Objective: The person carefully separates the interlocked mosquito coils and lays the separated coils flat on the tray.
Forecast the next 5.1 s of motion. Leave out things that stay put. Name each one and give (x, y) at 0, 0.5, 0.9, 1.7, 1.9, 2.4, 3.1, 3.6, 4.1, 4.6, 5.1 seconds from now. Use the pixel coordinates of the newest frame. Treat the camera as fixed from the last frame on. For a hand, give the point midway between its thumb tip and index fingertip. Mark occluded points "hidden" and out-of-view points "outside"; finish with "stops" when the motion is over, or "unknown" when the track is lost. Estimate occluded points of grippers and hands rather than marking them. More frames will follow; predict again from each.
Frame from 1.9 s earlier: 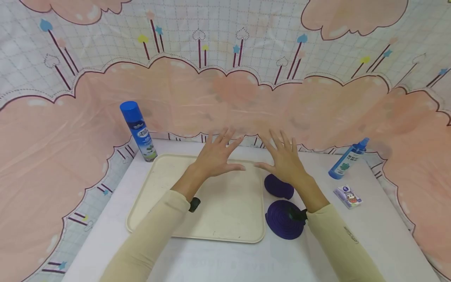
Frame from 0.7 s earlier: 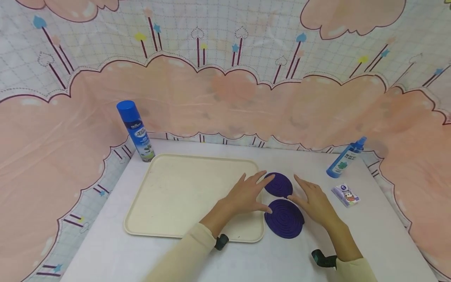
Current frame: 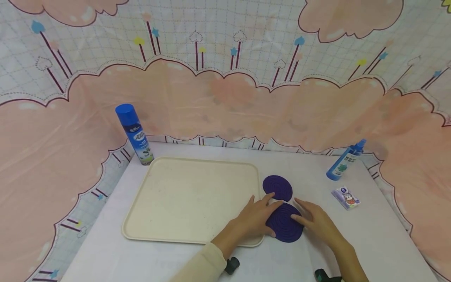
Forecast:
purple spiral mosquito coil: (285, 222) (285, 223) (286, 222) (287, 222) (288, 222) (288, 222) (287, 219) (282, 209) (270, 189) (257, 172) (249, 171)
purple spiral mosquito coil: (285, 222) (285, 223) (286, 222) (287, 222) (288, 222) (288, 222) (287, 219) (282, 209) (270, 189) (257, 172) (249, 171)
left hand: (275, 217) (273, 224) (271, 226) (271, 225) (272, 225) (272, 225) (272, 221) (267, 209) (255, 192) (238, 179) (226, 178)
right hand: (288, 206) (285, 212) (287, 213) (289, 214) (290, 214) (290, 214) (290, 210) (287, 199) (275, 180) (265, 167) (257, 168)

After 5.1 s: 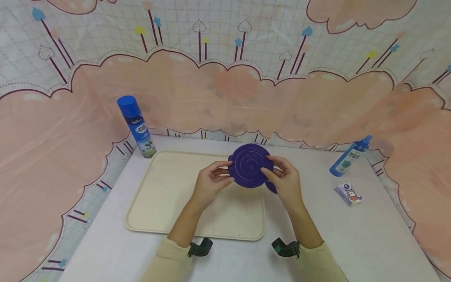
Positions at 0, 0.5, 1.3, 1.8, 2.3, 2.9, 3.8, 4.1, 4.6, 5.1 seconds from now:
purple spiral mosquito coil: (251, 165) (248, 167) (247, 170) (248, 173) (247, 175) (243, 175) (244, 175) stops
purple spiral mosquito coil: (251, 165) (248, 167) (247, 170) (248, 173) stops
right hand: (259, 163) (260, 164) (259, 168) (259, 172) (258, 173) stops

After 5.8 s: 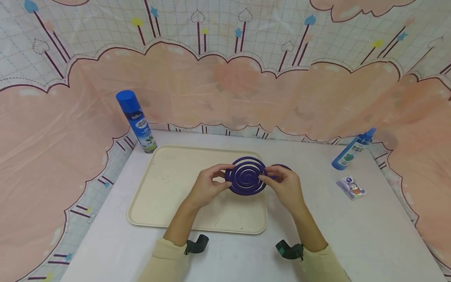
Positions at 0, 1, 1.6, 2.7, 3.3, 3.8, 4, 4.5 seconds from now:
purple spiral mosquito coil: (247, 175) (245, 180) (243, 178) (231, 163) (213, 159) (199, 159) (194, 159) (190, 161)
purple spiral mosquito coil: (247, 175) (246, 182) (245, 181) (243, 183) (251, 177) (249, 172) (245, 170) (238, 168)
left hand: (229, 176) (225, 176) (223, 176) (215, 165) (197, 163) (183, 161) (180, 160) (177, 159)
right hand: (257, 174) (255, 178) (253, 179) (253, 178) (262, 174) (256, 169) (252, 167) (243, 165)

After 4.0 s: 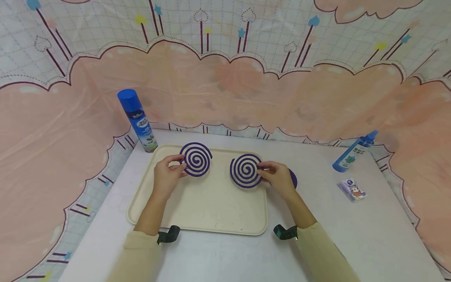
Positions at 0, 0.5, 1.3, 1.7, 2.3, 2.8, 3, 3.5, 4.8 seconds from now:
purple spiral mosquito coil: (246, 171) (239, 168) (233, 169) stops
purple spiral mosquito coil: (291, 178) (291, 178) (291, 178) (291, 178) (291, 178) (291, 178) (291, 178) (291, 178) (281, 178)
purple spiral mosquito coil: (291, 178) (291, 178) (291, 178) (291, 178) (291, 178) (291, 178) (291, 178) (291, 178) (281, 178)
left hand: (181, 160) (177, 158) (177, 168) (177, 169) (178, 169) (175, 165) (175, 164) (186, 154) (273, 175)
right hand: (253, 168) (244, 166) (240, 169) (239, 169) (240, 170) (242, 166) (242, 164) (258, 157) (285, 172)

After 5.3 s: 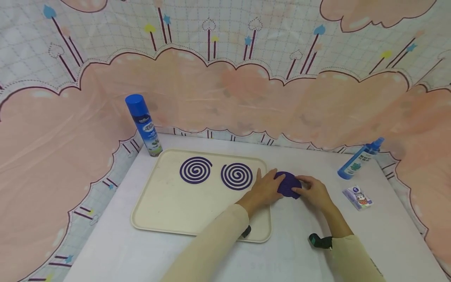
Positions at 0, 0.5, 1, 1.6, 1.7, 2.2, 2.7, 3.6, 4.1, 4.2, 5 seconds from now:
purple spiral mosquito coil: (288, 185) (287, 184) (288, 184) (289, 178) (287, 175) (268, 161) (247, 155) (237, 161) (241, 163) stops
purple spiral mosquito coil: (288, 185) (287, 184) (288, 184) (289, 178) (287, 175) (268, 161) (247, 155) (237, 161) (241, 163) stops
left hand: (279, 185) (279, 185) (279, 185) (277, 176) (275, 172) (251, 157) (228, 152) (217, 164) (221, 165) stops
right hand: (289, 182) (290, 184) (293, 183) (293, 175) (292, 172) (274, 157) (256, 151) (250, 163) (253, 163) stops

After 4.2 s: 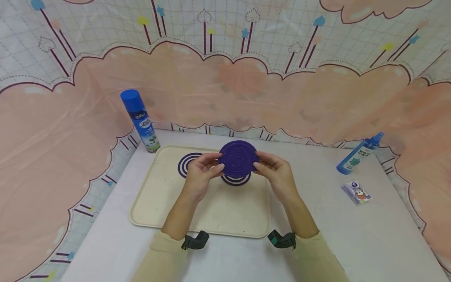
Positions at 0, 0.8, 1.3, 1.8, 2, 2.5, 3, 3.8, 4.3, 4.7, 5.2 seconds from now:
purple spiral mosquito coil: (238, 159) (240, 160) (240, 159) (240, 162) (241, 162) (239, 163) (240, 164) (240, 165) (241, 166) (240, 165) (229, 162)
purple spiral mosquito coil: (238, 159) (240, 161) (240, 160) (240, 164) (241, 164) (239, 165) (240, 166) (240, 166) (241, 167) (243, 168) (254, 163)
left hand: (219, 161) (220, 162) (220, 162) (220, 163) (220, 163) (219, 166) (221, 166) (220, 166) (220, 167) (220, 165) (209, 162)
right hand: (250, 159) (251, 162) (251, 163) (252, 163) (252, 162) (251, 164) (251, 163) (252, 164) (254, 165) (254, 165) (263, 163)

